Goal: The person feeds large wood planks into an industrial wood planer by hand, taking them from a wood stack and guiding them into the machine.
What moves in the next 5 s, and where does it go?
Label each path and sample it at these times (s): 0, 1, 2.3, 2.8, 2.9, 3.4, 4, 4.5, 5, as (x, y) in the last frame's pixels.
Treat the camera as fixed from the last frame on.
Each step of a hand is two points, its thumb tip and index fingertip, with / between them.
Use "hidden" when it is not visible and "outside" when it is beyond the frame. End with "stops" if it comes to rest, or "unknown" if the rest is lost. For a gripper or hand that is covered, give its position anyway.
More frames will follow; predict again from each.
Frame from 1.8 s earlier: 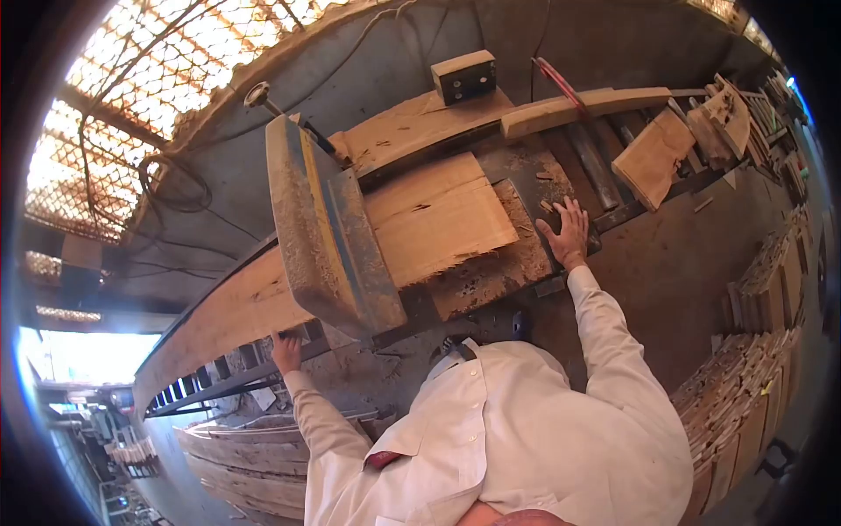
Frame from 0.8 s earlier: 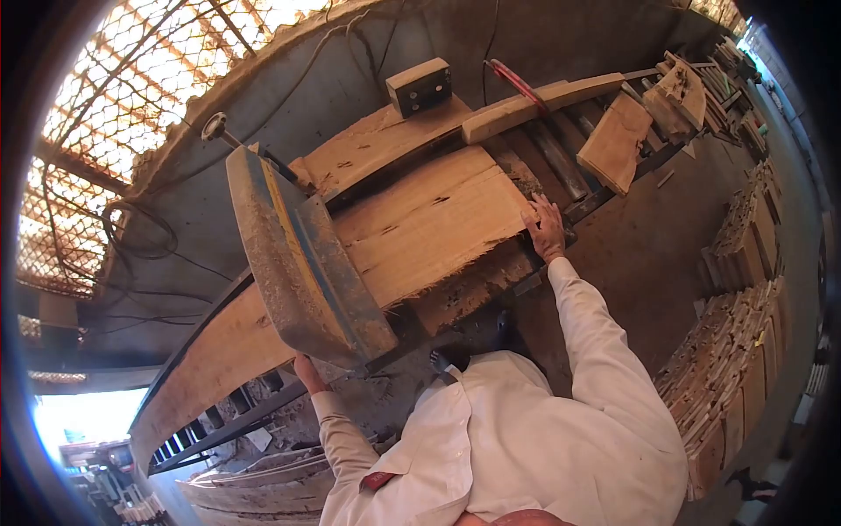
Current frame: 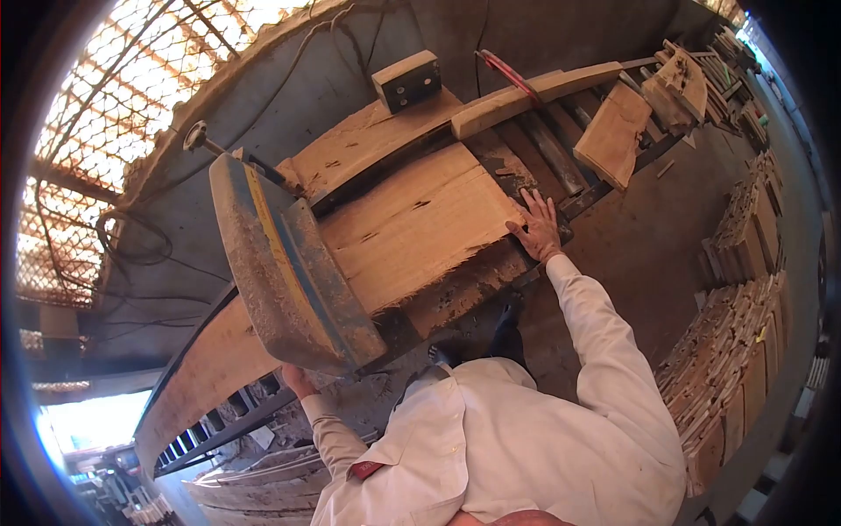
long live-edge wood plank: (234, 345) (237, 346) (253, 337) (239, 344) (226, 353) (216, 366) (209, 376) (205, 377) (214, 370)
short cut board with dark knots: hidden hidden hidden (425, 240) (462, 244) (595, 156) (614, 139) (621, 119) (622, 113)
left hand: (288, 351)/(291, 346) (265, 365)/(277, 365) (267, 364)/(278, 362) (294, 365)/(265, 359) (282, 362)/(270, 361) (265, 364)/(272, 362) (264, 364)/(277, 363) (267, 362)/(278, 360) (286, 363)/(277, 362)
right hand: (507, 226)/(514, 198) (502, 222)/(518, 192) (477, 269)/(469, 269) (458, 269)/(452, 263) (502, 270)/(493, 264) (650, 165)/(640, 166) (576, 186)/(613, 170) (604, 160)/(629, 148) (606, 150)/(628, 139)

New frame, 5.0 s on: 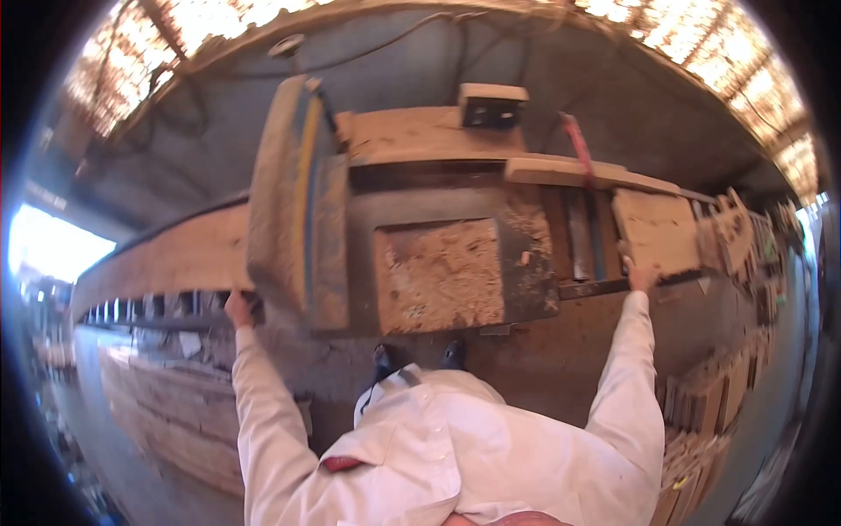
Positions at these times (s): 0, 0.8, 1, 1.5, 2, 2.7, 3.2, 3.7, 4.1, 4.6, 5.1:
long live-edge wood plank: (184, 260) (199, 254) (211, 251) (201, 254) (224, 250) (215, 252) (223, 246) (246, 240) (232, 247) stops
left hand: (250, 290)/(243, 284) (269, 282)/(271, 280) (253, 286)/(259, 287) (229, 266)/(237, 265) (274, 275)/(281, 276) (252, 269)/(260, 264) (256, 269)/(262, 267) (232, 268)/(239, 267) (238, 277)/(241, 273) (243, 271)/(249, 275) (260, 278)/(260, 279)
right hand: (626, 257)/(650, 257) (535, 263)/(559, 252) (532, 266)/(559, 255) (523, 264)/(556, 257) (524, 265)/(554, 258) (507, 266)/(541, 251) (510, 257)/(541, 246) (510, 258)/(541, 245) (509, 257)/(535, 243) (513, 255)/(538, 244) (444, 261)/(430, 257)

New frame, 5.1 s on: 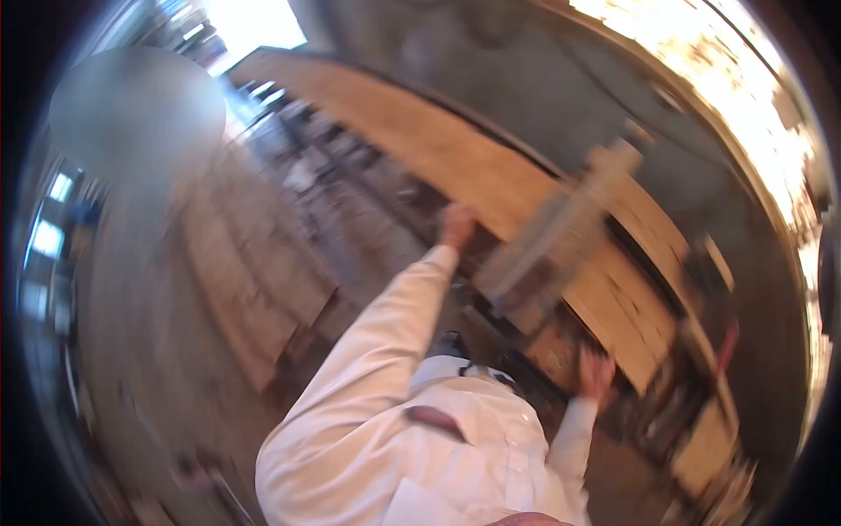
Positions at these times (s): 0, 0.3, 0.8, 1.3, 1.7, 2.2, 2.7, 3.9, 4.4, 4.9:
long live-edge wood plank: (480, 178) (458, 152) (449, 147) (432, 137) (428, 133) (459, 168) (450, 170) (495, 186) (494, 179) (491, 178)
short cut board with a crack: hidden (613, 310) (635, 393) (704, 453) stops
left hand: (469, 215)/(468, 215) (466, 209)/(470, 208) (477, 205)/(476, 205) (469, 212)/(474, 198) (459, 210)/(468, 197) (470, 247)/(471, 237) (448, 199)/(451, 197) (451, 194)/(451, 188) (452, 190)/(458, 194) (447, 187)/(454, 192)
right hand: (615, 349)/(606, 336) (587, 340)/(594, 336) (642, 446)/(642, 438) (685, 460)/(686, 465) (639, 401)/(655, 408) (641, 397)/(654, 403) (642, 393)/(657, 401) stops

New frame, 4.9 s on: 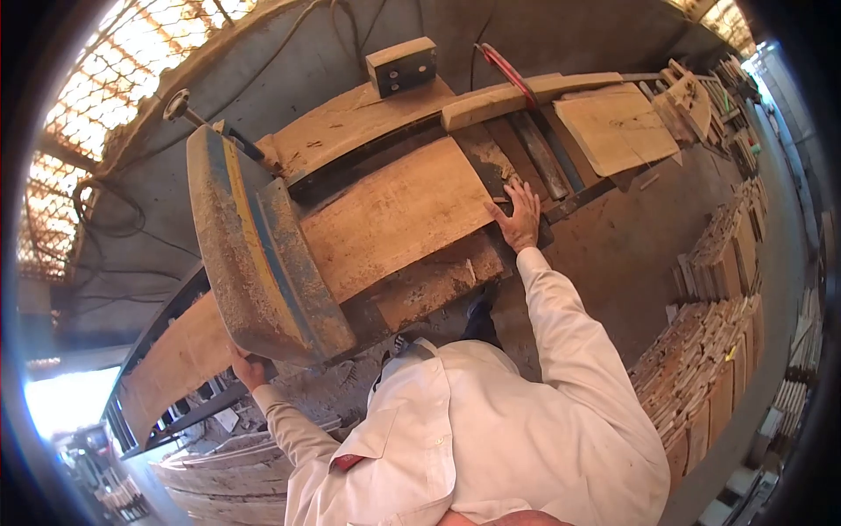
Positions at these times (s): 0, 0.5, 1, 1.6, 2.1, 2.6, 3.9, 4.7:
long live-edge wood plank: (208, 335) (243, 310) (237, 316) (242, 312) (197, 345) (186, 363) (200, 347) (204, 342)
short plain cut board: hidden hidden hidden hidden (443, 227) (616, 126) stops
left hand: (229, 345)/(236, 336) (230, 344)/(237, 338) (228, 344)/(242, 345) (230, 345)/(237, 340) (229, 343)/(231, 338) (249, 348)/(234, 335) (277, 370)/(279, 360) (247, 357)/(244, 355)
right hand: (487, 207)/(509, 186) (486, 205)/(509, 184) (481, 205)/(504, 185) (436, 244)/(423, 249) (476, 252)/(465, 247) (652, 152)/(651, 150) (413, 169)/(412, 149) (513, 202)/(531, 179)

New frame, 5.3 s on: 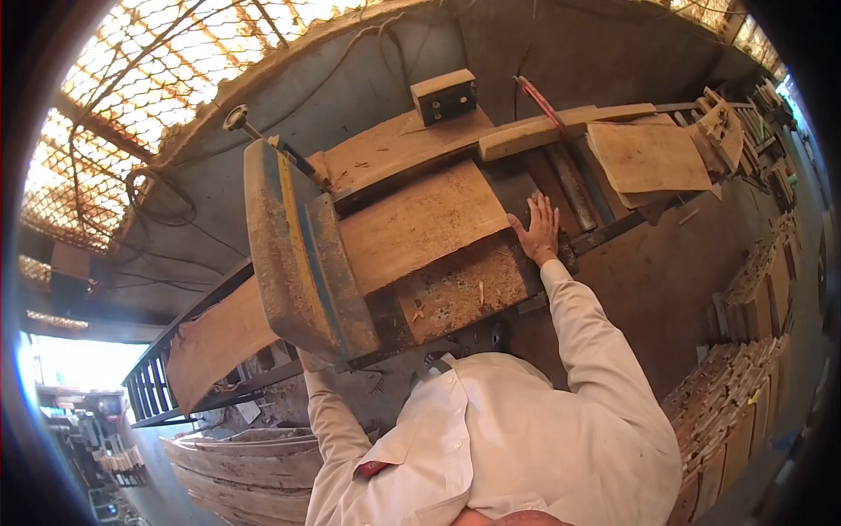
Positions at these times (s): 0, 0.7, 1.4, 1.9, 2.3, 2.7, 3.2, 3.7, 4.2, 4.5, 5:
long live-edge wood plank: (250, 313) (257, 310) (273, 303) (269, 308) (274, 305) (279, 301) (253, 317) (231, 334) (225, 336) (220, 344) (267, 309)
short plain cut board: hidden hidden hidden hidden hidden hidden (435, 219) (489, 242) (653, 149) stops
left hand: (322, 342)/(320, 333) (294, 333)/(293, 328) (270, 335)/(277, 339) (269, 334)/(277, 339) unknown

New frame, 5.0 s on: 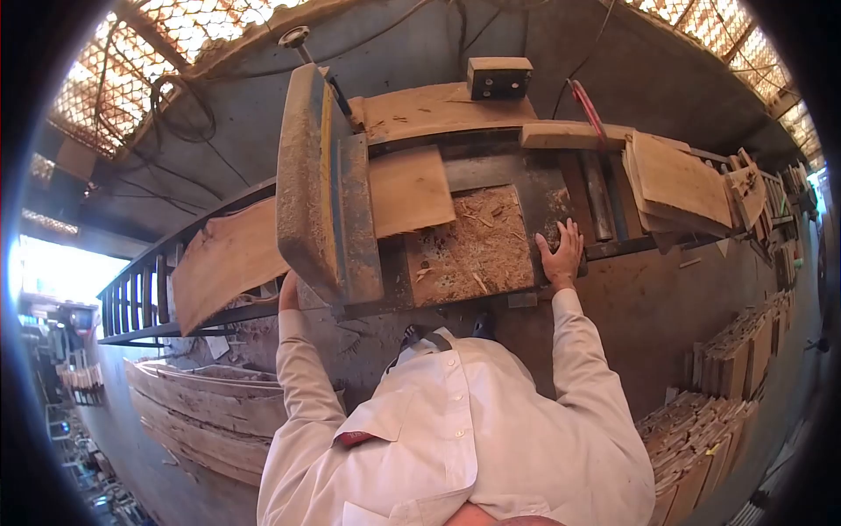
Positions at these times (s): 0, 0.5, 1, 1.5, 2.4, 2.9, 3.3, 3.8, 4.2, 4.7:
long live-edge wood plank: (269, 237) (286, 233) (288, 243) (292, 239) (283, 238) (284, 238) (289, 240) (279, 244) (303, 230) (297, 239)
thin wood scrap strip: hidden hidden (295, 296) (295, 296) (278, 320) (273, 400) (336, 437) (369, 412) (365, 478) hidden
left hand: (303, 272)/(302, 267) (287, 267)/(286, 264) (270, 299)/(279, 304) (273, 284)/(277, 293) (268, 307)/(272, 311) (289, 414)/(293, 414) (344, 436)/(354, 441) (377, 419)/(380, 418) (359, 451)/(365, 457) (268, 296)/(275, 294)
right hand: (539, 238)/(561, 221) (539, 237)/(560, 220) (535, 236)/(554, 221) (471, 204)/(489, 194) (455, 200)/(480, 189) (452, 202)/(478, 193) (446, 207)/(475, 198) (454, 209)/(482, 208) stops

